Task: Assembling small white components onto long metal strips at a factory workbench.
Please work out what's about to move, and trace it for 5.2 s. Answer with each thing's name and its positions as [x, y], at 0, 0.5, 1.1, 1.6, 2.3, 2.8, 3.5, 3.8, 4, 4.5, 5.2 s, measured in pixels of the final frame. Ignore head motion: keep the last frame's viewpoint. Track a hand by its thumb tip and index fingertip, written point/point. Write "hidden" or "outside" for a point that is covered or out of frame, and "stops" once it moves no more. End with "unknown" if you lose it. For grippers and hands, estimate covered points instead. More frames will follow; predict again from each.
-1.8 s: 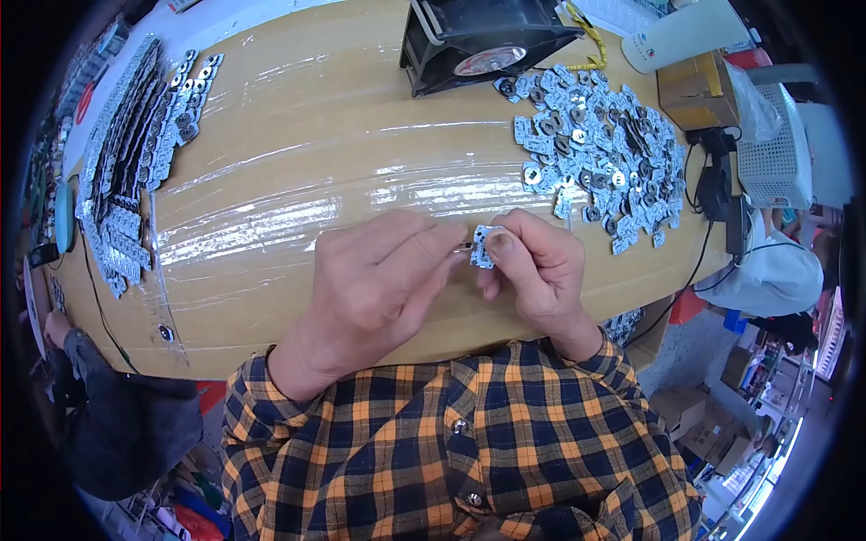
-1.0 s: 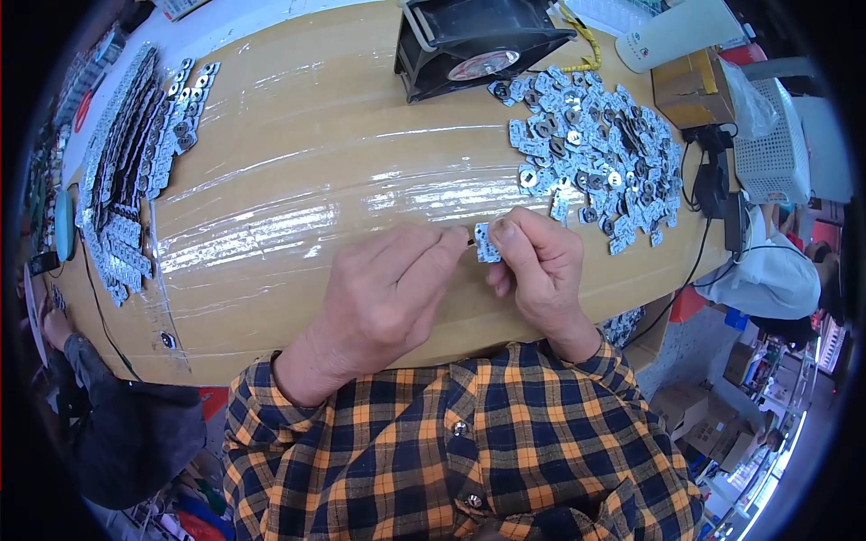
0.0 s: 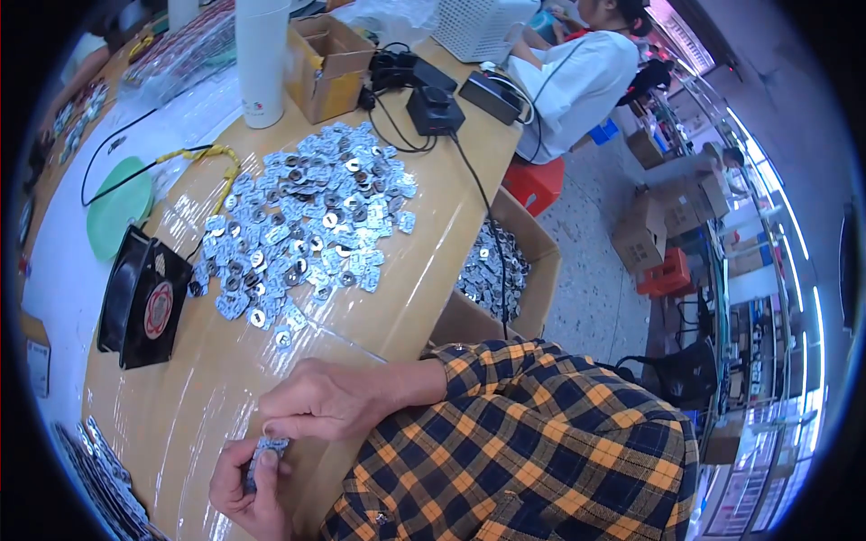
silver coin cell battery: hidden hidden hidden hidden hidden hidden hidden hidden [306, 402] [304, 411] [298, 342]
partial strip of white circuit boards: [262, 458] [261, 465] [266, 467] [265, 460] [264, 460] [265, 460] [267, 467] [273, 450] [280, 444] [283, 439] [262, 438]
small white circuit board: hidden hidden hidden hidden hidden hidden hidden [295, 408] [302, 408] [303, 416] [288, 347]
left hand: [264, 453]/[263, 449] [263, 454]/[264, 444] [273, 453]/[273, 448] [276, 449]/[275, 445] [269, 450]/[262, 442] [271, 450]/[264, 440] [275, 456]/[266, 441] [286, 442]/[276, 430] [286, 446]/[275, 433] [282, 441]/[271, 435] [271, 434]/[261, 420]
right hand: [279, 433]/[300, 422] [286, 448]/[309, 430] [291, 453]/[310, 429] [290, 452]/[308, 431] [268, 433]/[290, 451] [272, 429]/[292, 437] [277, 431]/[307, 438] [296, 399]/[308, 417] [295, 396]/[314, 417] [296, 409]/[320, 423] [303, 340]/[309, 340]

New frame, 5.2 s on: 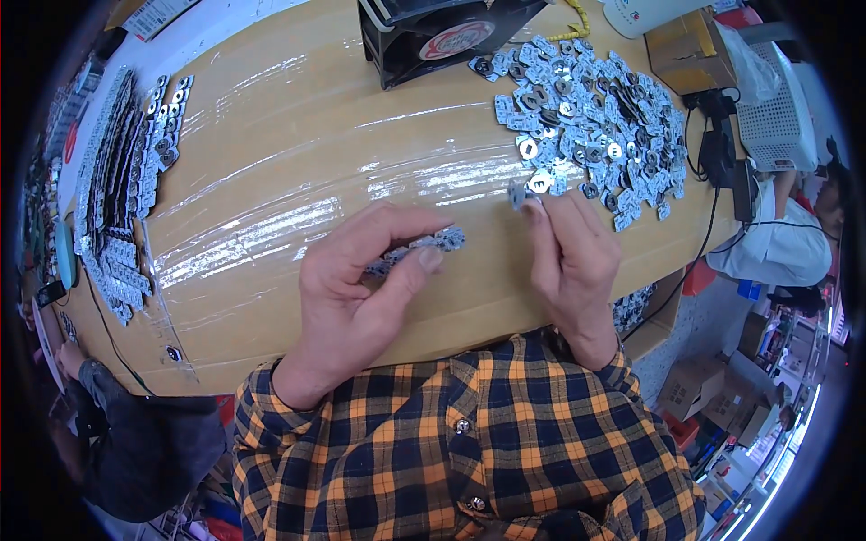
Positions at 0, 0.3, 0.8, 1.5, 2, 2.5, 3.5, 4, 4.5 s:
silver coin cell battery: [532, 202] [529, 196] [496, 264] [503, 262] [490, 267] [491, 250] [544, 201] [531, 212] hidden
partial strip of white circuit boards: [415, 250] [416, 254] [426, 274] [421, 270] [453, 269] [426, 254] [417, 247] [430, 242] [440, 238]
small white circuit board: hidden hidden hidden [493, 268] [481, 264] [481, 251] [489, 225] [489, 225] [505, 231]
left hand: [431, 255]/[438, 233] [432, 258]/[438, 237] [441, 279]/[450, 262] [436, 272]/[444, 253] [440, 273]/[453, 256] [429, 260]/[435, 243] [423, 251]/[431, 234] [457, 241]/[463, 223] [446, 238]/[467, 218]
right hand: [541, 205]/[543, 210] [532, 205]/[533, 203] [500, 267]/[501, 281] [499, 253]/[492, 294] [494, 258]/[488, 292] [490, 239]/[489, 278] [545, 201]/[537, 226] [518, 216]/[523, 216] [496, 237]/[515, 251]

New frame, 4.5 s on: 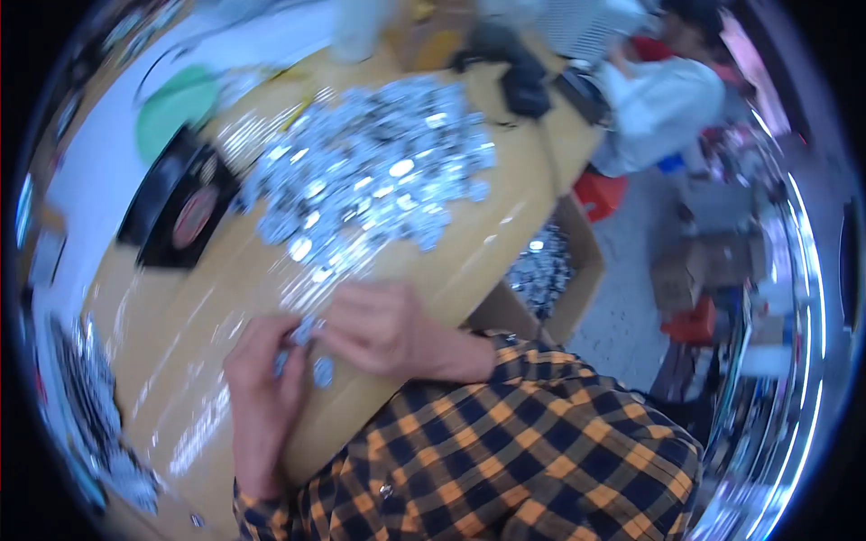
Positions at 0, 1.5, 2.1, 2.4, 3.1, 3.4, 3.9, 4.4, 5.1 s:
silver coin cell battery: hidden [309, 352] [308, 349] [311, 346] [301, 337] [300, 341] [300, 337] [313, 261] [307, 352]
partial strip of white circuit boards: [287, 352] [269, 384] [282, 374] [289, 371] [274, 365] [271, 364] [265, 365] [270, 356] [289, 369]
small white circuit board: hidden hidden hidden hidden [289, 349] [288, 352] [288, 349] [287, 272] [272, 288]
left hand: [294, 348]/[295, 327] [278, 384]/[270, 366] [287, 379]/[276, 355] [294, 381]/[288, 368] [276, 376]/[262, 363] [270, 371]/[255, 359] [272, 370]/[256, 356] [269, 364]/[268, 344] [286, 378]/[282, 362]
right hand: [325, 327]/[346, 328] [309, 360]/[321, 361] [307, 355]/[305, 350] [312, 352]/[310, 347] [294, 335]/[307, 349] [293, 338]/[307, 352] [291, 332]/[311, 347] [316, 263]/[332, 268] [304, 358]/[312, 356]

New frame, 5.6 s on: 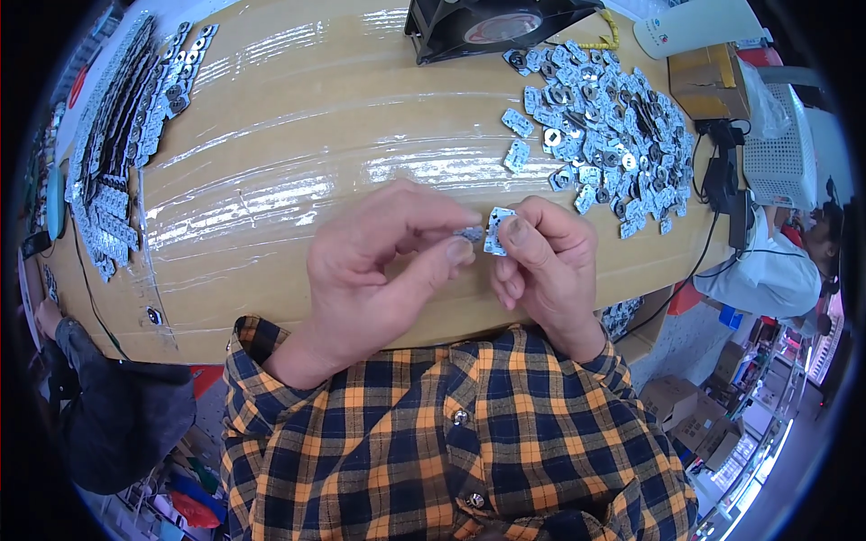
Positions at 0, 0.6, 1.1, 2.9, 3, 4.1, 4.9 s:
silver coin cell battery: [506, 230] [497, 234] [501, 228] [512, 219] [513, 218] [473, 200] [534, 153]
partial strip of white circuit boards: [468, 234] [469, 236] [475, 243] [492, 232] [493, 233] hidden hidden
small white circuit board: [498, 231] [489, 234] [495, 233] [539, 162] [539, 162] hidden hidden
circuit board strip with round metal holders: hidden hidden hidden hidden hidden [195, 60] [236, 198]
left hand: [461, 247]/[463, 220] [452, 238]/[462, 223] [463, 250]/[471, 234] [468, 244]/[468, 215] [470, 249]/[468, 221] [205, 101]/[182, 62] [216, 252]/[198, 212]
right hand: [509, 218]/[506, 250] [498, 227]/[495, 254] [503, 220]/[500, 250] [514, 214]/[498, 248] [515, 213]/[499, 246] [488, 192]/[496, 185] [525, 171]/[547, 164]

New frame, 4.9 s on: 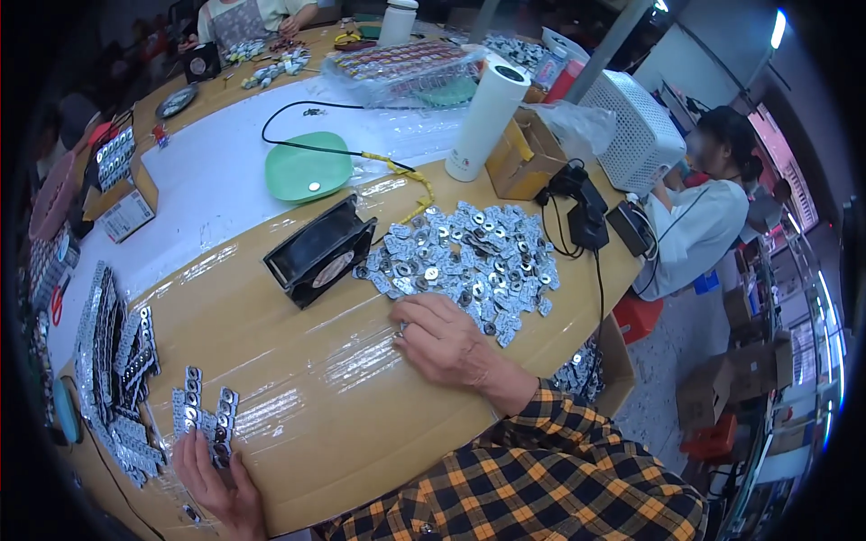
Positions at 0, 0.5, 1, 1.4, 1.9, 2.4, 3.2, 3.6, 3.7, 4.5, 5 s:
silver coin cell battery: [402, 329] [405, 325] [404, 322] [409, 330] [415, 320] [418, 328] [381, 419] [377, 425] stops
short strip of white circuit boards: hidden hidden hidden hidden hidden hidden [317, 429] [346, 441] [351, 442] [360, 445] [355, 441]
circuit board strip with round metal holders: hidden hidden hidden hidden [170, 402] [179, 418] stops
long white circuit board strip: [180, 413] [186, 416] [176, 413] [164, 432] [187, 383] [189, 392] stops
circuit board strip with round metal holders: [193, 403] [201, 405] [201, 402] [204, 445] [201, 420] [207, 422] [211, 430] stops
circuit board strip with round metal holders: [225, 423] [229, 422] [225, 419] [231, 418] [231, 407] stops
left hand: [224, 461]/[202, 435] [220, 462]/[198, 446] [218, 455]/[184, 433] [226, 457]/[181, 436] [215, 445]/[183, 434] [231, 450]/[206, 435] [320, 446]/[307, 428] [325, 443]/[341, 445] [329, 442]/[344, 445] [343, 441]/[352, 438] [344, 440]/[357, 435]
right hand: [403, 343]/[413, 332] [403, 340]/[411, 331] [409, 334]/[416, 327] [413, 337]/[420, 333] [425, 318]/[425, 318] [422, 323]/[429, 323] [385, 422]/[383, 416] [378, 419]/[381, 433] [375, 425]/[379, 437] [372, 432]/[380, 440] [374, 421]/[387, 445]

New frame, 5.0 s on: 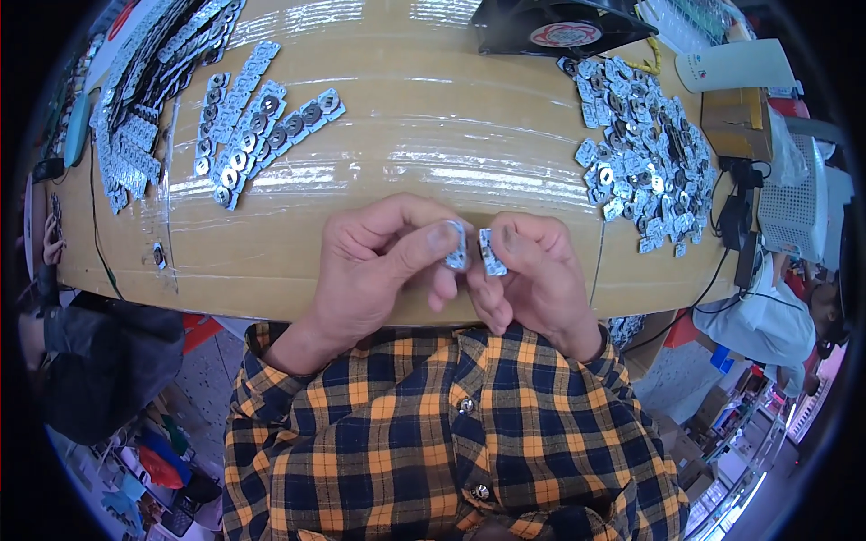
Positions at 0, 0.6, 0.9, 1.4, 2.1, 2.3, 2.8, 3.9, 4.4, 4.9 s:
silver coin cell battery: [489, 243] [495, 237] [499, 232] [497, 231] [493, 230] [494, 234] [499, 229] hidden hidden [493, 227]
short strip of white circuit boards: [456, 245] [467, 238] [462, 231] [472, 232] [469, 227] [472, 241] [481, 247] hidden hidden hidden
small white circuit board: [491, 253] [491, 240] [492, 236] [499, 221] [551, 192] [551, 192] [551, 192] [551, 192] hidden hidden
circuit board strip with round metal holders: [249, 145] [249, 145] [249, 145] [249, 145] [249, 145] [249, 145] [249, 145] [249, 145] [260, 134] [431, 241]
circuit board strip with round metal holders: [298, 127] [298, 127] [298, 127] [298, 127] [298, 127] [298, 127] [298, 127] [298, 127] [294, 133] [286, 143]
left hand: [446, 236]/[461, 238] [449, 244]/[460, 220] [450, 240]/[458, 218] [456, 240]/[466, 217] [455, 236]/[474, 199] [458, 244]/[481, 209] [459, 245]/[485, 219] [399, 194]/[389, 156] [288, 154]/[275, 120] [432, 243]/[443, 231]
right hand: [499, 233]/[487, 273] [497, 231]/[486, 252] [501, 225]/[490, 250] [518, 209]/[508, 227] [507, 224]/[495, 238] [500, 229]/[489, 245] [503, 219]/[491, 255] [609, 177]/[603, 196] [581, 181]/[569, 177] [512, 218]/[495, 234]

